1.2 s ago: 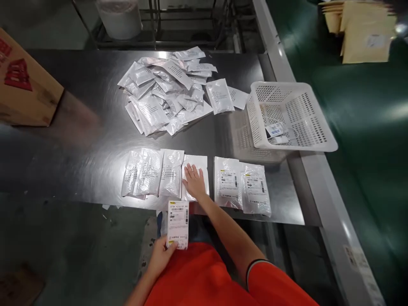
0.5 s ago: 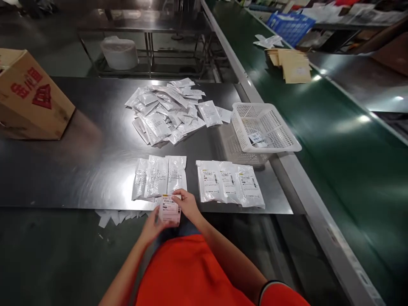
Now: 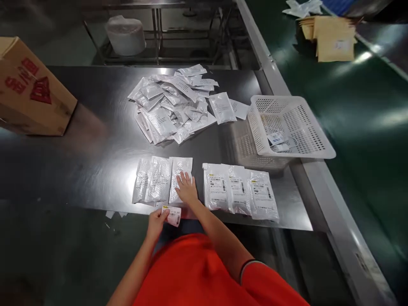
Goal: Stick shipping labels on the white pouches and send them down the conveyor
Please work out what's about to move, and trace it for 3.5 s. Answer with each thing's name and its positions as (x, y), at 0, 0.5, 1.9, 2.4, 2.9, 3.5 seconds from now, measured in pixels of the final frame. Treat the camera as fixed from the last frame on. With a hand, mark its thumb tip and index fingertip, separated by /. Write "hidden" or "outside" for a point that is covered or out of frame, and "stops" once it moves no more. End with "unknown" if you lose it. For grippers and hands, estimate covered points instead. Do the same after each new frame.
stack of shipping labels: (171, 215) (193, 206) (163, 218) (155, 206) (154, 233) (153, 204)
white pouch: (181, 179) (198, 180) stops
white pouch: (159, 179) (159, 179) (159, 179) (159, 179) (160, 182) (183, 182)
left hand: (169, 208)/(171, 214) (188, 195)/(188, 203) (163, 229)/(165, 226) (153, 202)/(155, 208) (151, 244)/(154, 249) (155, 215)/(158, 214)
right hand: (177, 187)/(176, 177) (190, 195)/(190, 197) (162, 199)/(162, 199) (162, 171)/(162, 173) (151, 180)/(155, 169) (171, 181)/(172, 174)

